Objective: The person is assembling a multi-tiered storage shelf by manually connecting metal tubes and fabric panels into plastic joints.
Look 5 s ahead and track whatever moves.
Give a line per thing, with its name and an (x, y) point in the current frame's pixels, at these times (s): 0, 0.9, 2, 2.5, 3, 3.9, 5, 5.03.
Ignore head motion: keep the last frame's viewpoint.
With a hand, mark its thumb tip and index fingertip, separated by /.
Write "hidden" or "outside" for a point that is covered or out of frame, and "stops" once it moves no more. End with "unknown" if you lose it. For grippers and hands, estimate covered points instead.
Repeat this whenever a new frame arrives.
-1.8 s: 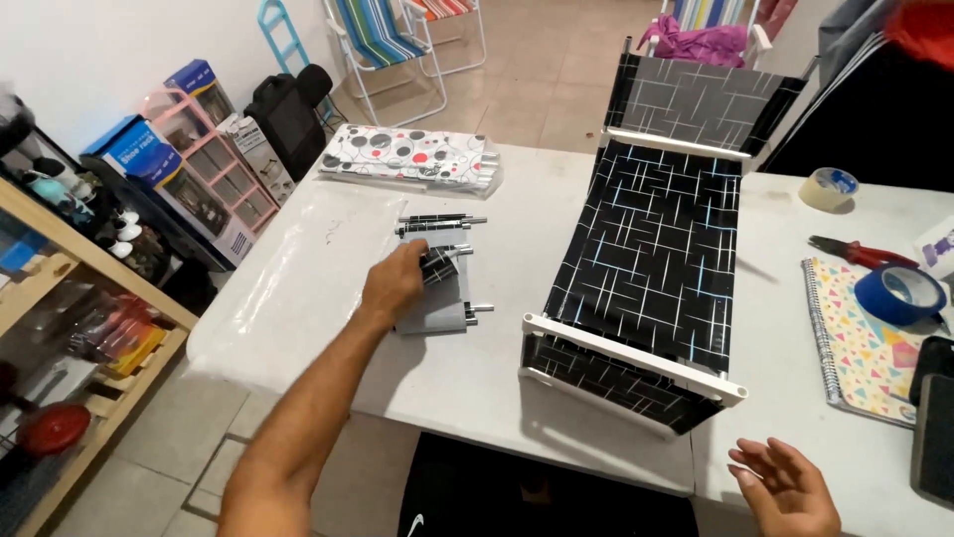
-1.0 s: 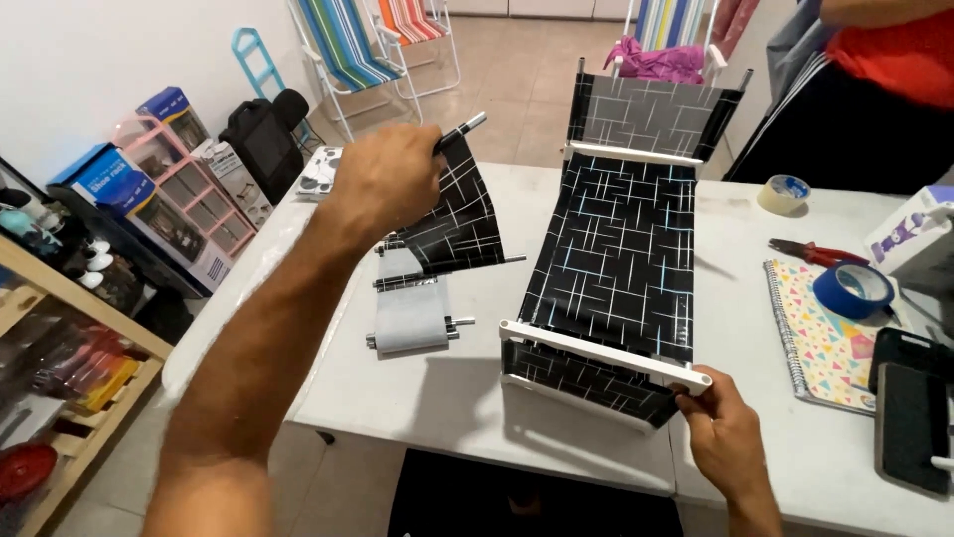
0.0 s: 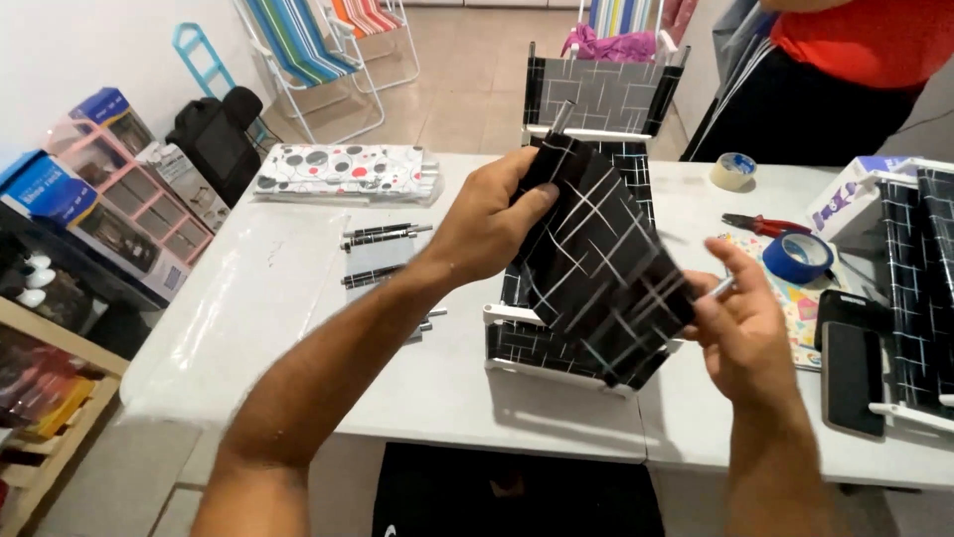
small black fabric side panel with metal tubes: (604, 261) (607, 292) (599, 297) (604, 298) (602, 292) (606, 308) stops
left hand: (551, 194)/(566, 193) (496, 273)/(506, 203) (494, 281)/(495, 224) (500, 287)/(507, 232) (499, 286)/(507, 229) (504, 274)/(504, 238) stops
right hand: (702, 307)/(709, 251) (722, 282)/(761, 255) (719, 294)/(760, 270) (724, 285)/(760, 262) (725, 279)/(757, 258) (733, 283)/(755, 273) (727, 276)/(733, 267) (727, 277)/(734, 267)

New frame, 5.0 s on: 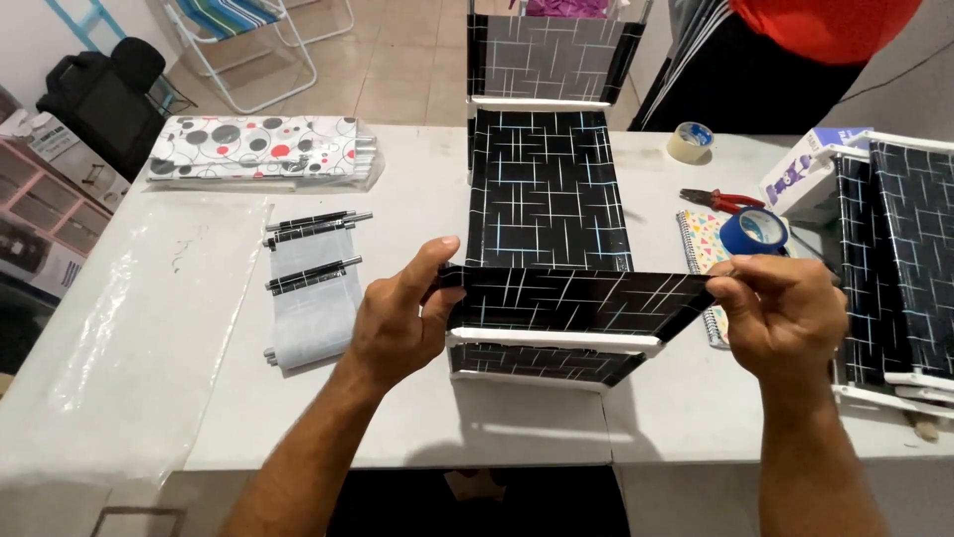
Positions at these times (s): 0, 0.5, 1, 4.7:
small black fabric side panel with metal tubes: (569, 303) (577, 301) (589, 302) hidden
large black fabric shelf tier with white end brackets: (917, 261) (917, 261) hidden (839, 246)
left hand: (453, 288)/(447, 247) (449, 288)/(448, 245) (373, 306)/(316, 240) (603, 330)/(587, 294)
right hand: (714, 281)/(718, 265) (716, 289)/(742, 274) (712, 323)/(779, 276) (905, 84)/outside

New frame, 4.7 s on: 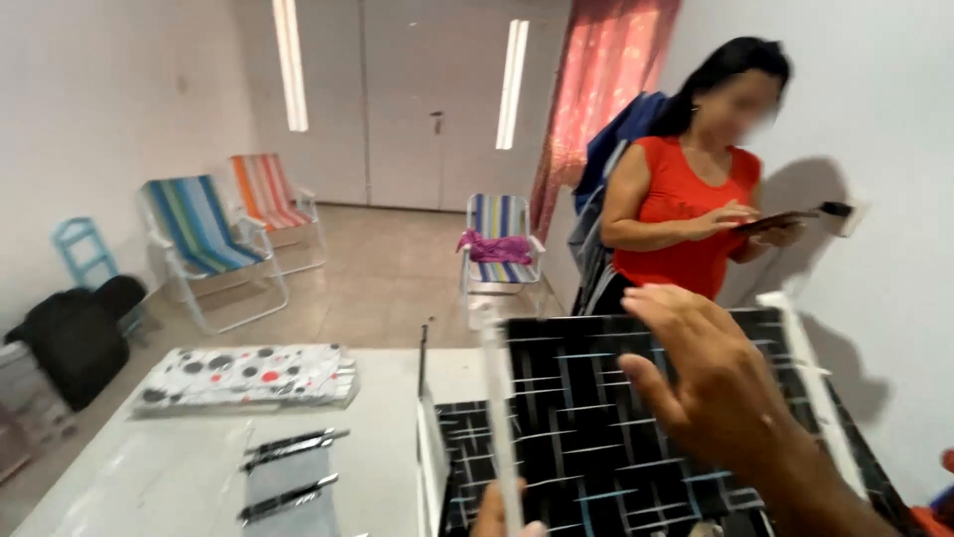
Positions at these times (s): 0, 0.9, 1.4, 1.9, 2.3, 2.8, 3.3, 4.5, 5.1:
black fabric shelf unit with white frame: (462, 462) (451, 446) (443, 440) (450, 454) (456, 463) (499, 494) (499, 495) (500, 496) (516, 455)
large black fabric shelf tier with white end brackets: (656, 433) (559, 381) (552, 379) (546, 385) (488, 387) (531, 392) (530, 387) (520, 389) (526, 362)
left hand: (543, 521)/(526, 489) (400, 335)/(413, 325) (414, 333)/(426, 335) (412, 334)/(423, 332) (389, 446)/(416, 440) (443, 482)/(431, 486) (444, 484)/(432, 486) (437, 486)/(430, 478) (395, 476)/(392, 449)
right hand: (627, 357)/(627, 303) (419, 297)/(434, 303) (420, 306)/(434, 317) (417, 312)/(431, 322) (424, 407)/(410, 381) (455, 465)/(427, 436) (458, 465)/(428, 440) (442, 470)/(410, 441) (696, 413)/(687, 392)

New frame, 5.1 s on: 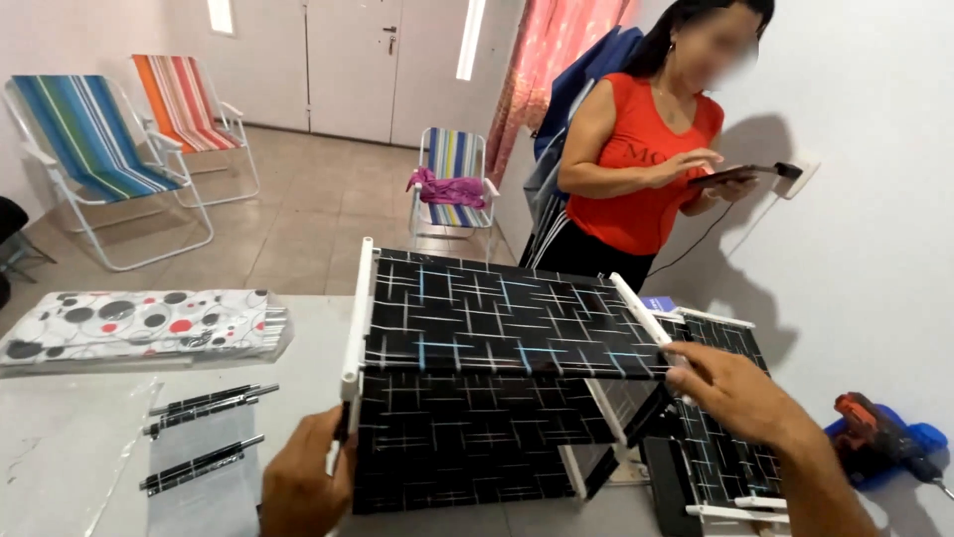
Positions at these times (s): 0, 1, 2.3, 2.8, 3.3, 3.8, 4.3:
black fabric shelf unit with white frame: (484, 410) (397, 389) (370, 394) stops
large black fabric shelf tier with white end brackets: (499, 313) (416, 322) (387, 323) stops
left hand: (352, 435)/(348, 406) (476, 496)/(488, 484) (434, 512)/(441, 496) (433, 510)/(442, 495) (449, 509)/(455, 511) (442, 504)/(450, 511) (436, 505)/(448, 501)
right hand: (670, 367)/(659, 344) (484, 443)/(486, 447) (475, 455)/(433, 449) (474, 465)/(433, 451) (474, 442)/(430, 446) (476, 442)/(440, 448) (480, 439)/(438, 446)

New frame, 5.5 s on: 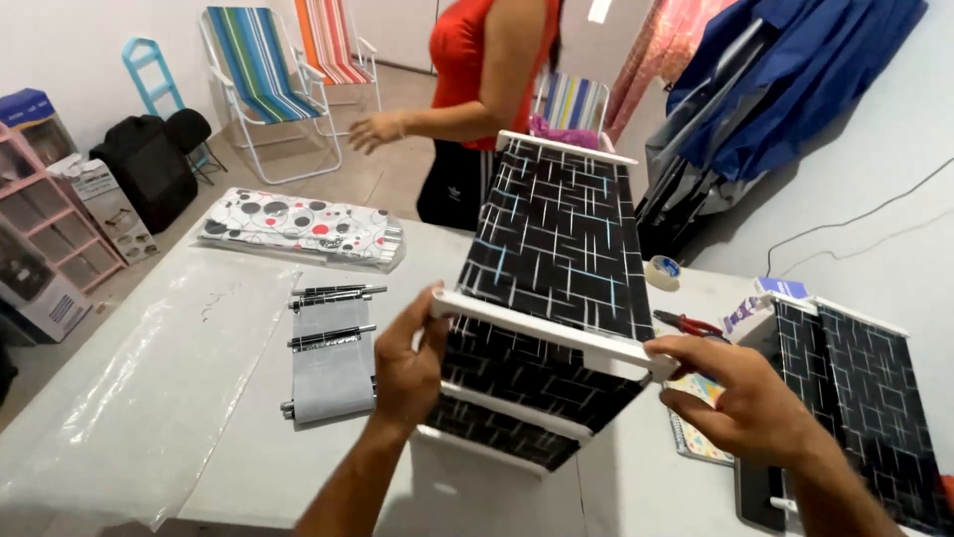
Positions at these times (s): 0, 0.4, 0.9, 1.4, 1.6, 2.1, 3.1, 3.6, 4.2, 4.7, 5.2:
small black fabric side panel with metal tubes: (529, 376) (487, 332) (487, 335) (489, 333) (490, 335) (488, 336) (485, 338) (491, 337) (638, 245) (645, 261) (638, 279)
black fabric shelf unit with white frame: (540, 321) (531, 306) (531, 310) (532, 307) (533, 308) (530, 308) (529, 306) (525, 302) (576, 261) (572, 263) (567, 268)
large black fabric shelf tier with white end brackets: (559, 239) (562, 239) (561, 239) (561, 236) (564, 236) (559, 236) (563, 232) (560, 230) (745, 228) (727, 283) (720, 295)
left hand: (444, 316)/(438, 283) (608, 404)/(607, 364) (617, 388)/(608, 398) (618, 387)/(602, 405) (617, 385)/(600, 404) (617, 385)/(597, 403) (608, 410)/(596, 372) (450, 462)/(449, 441) (412, 310)/(414, 299) (429, 193)/(432, 175) (426, 235)/(425, 203)
right hand: (663, 399)/(648, 351) (632, 380)/(615, 348) (627, 375)/(616, 354) (628, 376)/(619, 356) (628, 377)/(622, 361) (625, 378)/(624, 365) (618, 382)/(622, 368) (584, 358)/(602, 338) (775, 349)/(805, 335) (750, 322)/(743, 298) (735, 350)/(739, 297)

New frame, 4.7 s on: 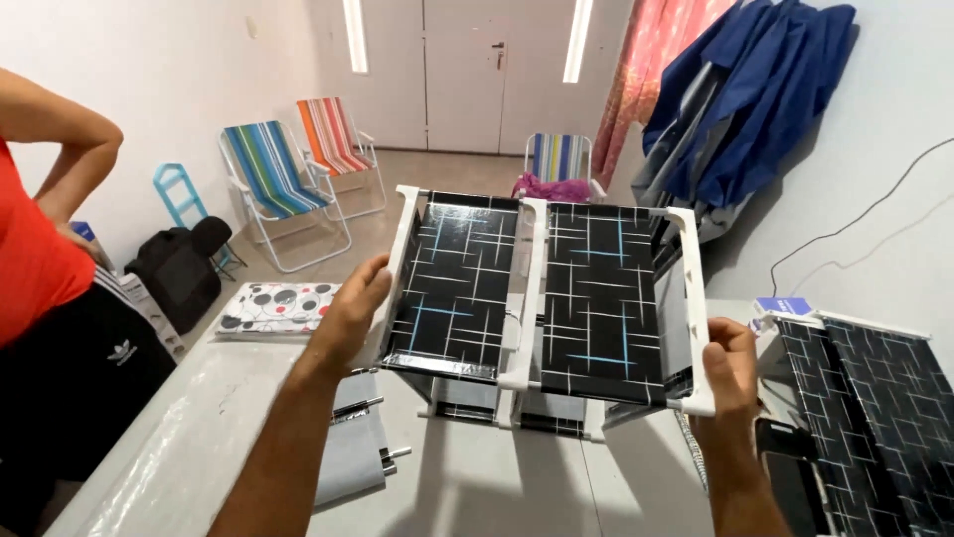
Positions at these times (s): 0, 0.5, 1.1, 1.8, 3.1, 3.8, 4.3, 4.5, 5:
small black fabric side panel with metal tubes: (601, 303) (598, 320) (602, 411) (593, 446) (553, 450) (563, 467) (562, 243) (558, 282) (557, 308)
black fabric shelf unit with white frame: (534, 313) (530, 318) (522, 401) (517, 421) (528, 358) (533, 373) (544, 348) (534, 379) (522, 394)
large black fabric shelf tier with white end brackets: (678, 313) (674, 326) (693, 417) (686, 442) (645, 393) (654, 404) (697, 344) (674, 370) (628, 396)
left hand: (389, 271)/(398, 253) (391, 308)/(394, 278) (392, 315)/(373, 253) (381, 369)/(372, 306) (372, 257)/(401, 258) (371, 221)/(398, 217) (326, 271)/(367, 244) (381, 298)/(384, 345) (357, 427)/(384, 434)
right hand: (707, 347)/(705, 325) (697, 377)/(698, 324) (682, 369)/(708, 287) (680, 422)/(678, 365) (689, 322)/(675, 301) (720, 265)/(704, 256) (776, 300)/(717, 297) (735, 325)/(689, 363) (711, 449)/(689, 469)

